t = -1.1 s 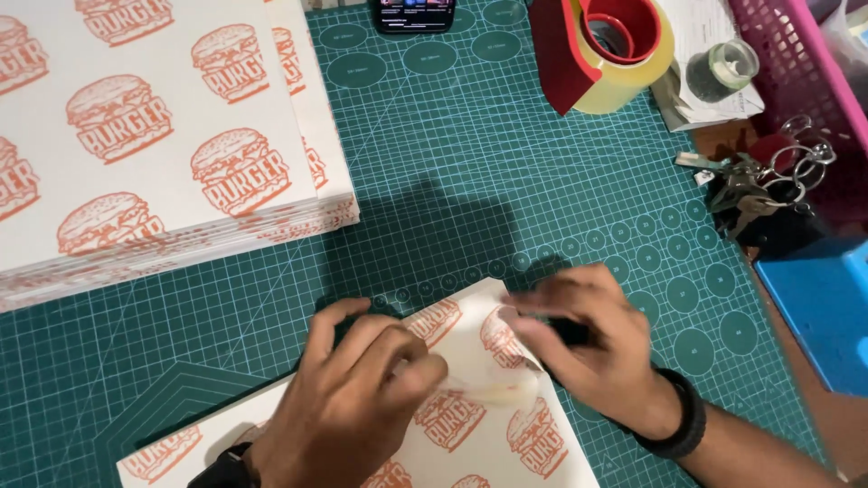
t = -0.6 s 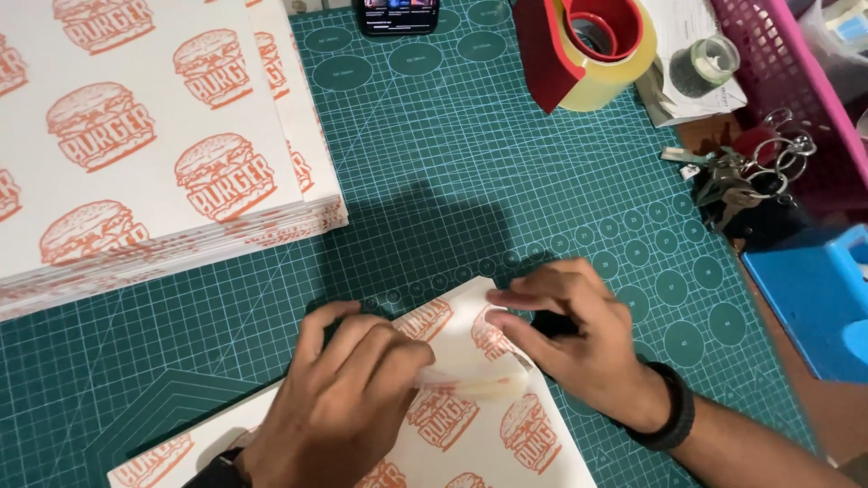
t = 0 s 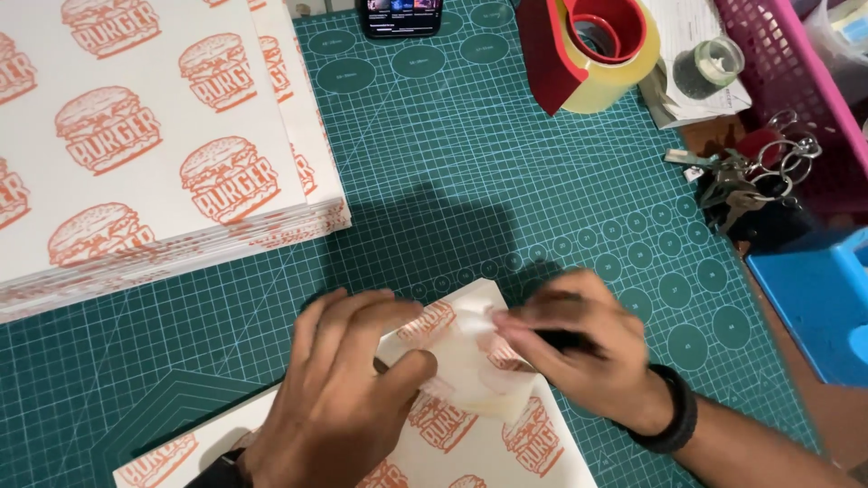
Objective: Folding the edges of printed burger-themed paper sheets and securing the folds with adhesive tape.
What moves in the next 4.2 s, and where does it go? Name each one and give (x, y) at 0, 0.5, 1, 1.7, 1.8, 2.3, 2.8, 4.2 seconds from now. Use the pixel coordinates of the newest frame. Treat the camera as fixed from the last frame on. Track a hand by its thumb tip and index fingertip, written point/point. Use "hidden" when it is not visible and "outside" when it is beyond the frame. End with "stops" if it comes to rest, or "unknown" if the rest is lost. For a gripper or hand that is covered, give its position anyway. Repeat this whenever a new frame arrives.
left hand: (408, 364)/(419, 369) (423, 364)/(424, 370) (408, 366)/(422, 367) (403, 362)/(426, 371) (411, 365)/(424, 367) (415, 367)/(426, 369) (415, 367)/(426, 372) (403, 374)/(434, 379)
right hand: (503, 337)/(528, 318) (523, 338)/(539, 324) (501, 329)/(520, 310) (502, 324)/(519, 305) (509, 336)/(532, 330) (496, 330)/(514, 312) (504, 332)/(517, 325) (528, 346)/(526, 338)

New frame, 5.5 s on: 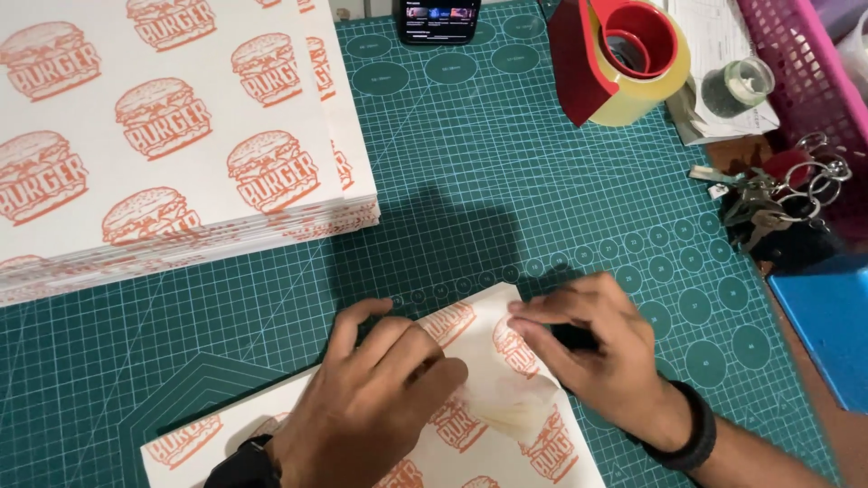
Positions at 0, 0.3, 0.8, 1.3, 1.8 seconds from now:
left hand: (438, 365)/(453, 376) (427, 368)/(452, 381) (418, 358)/(444, 372) (431, 359)/(454, 365) (433, 359)/(448, 377)
right hand: (513, 332)/(535, 309) (541, 338)/(554, 321) (535, 333)/(547, 308) (523, 338)/(542, 309) (518, 332)/(537, 306)

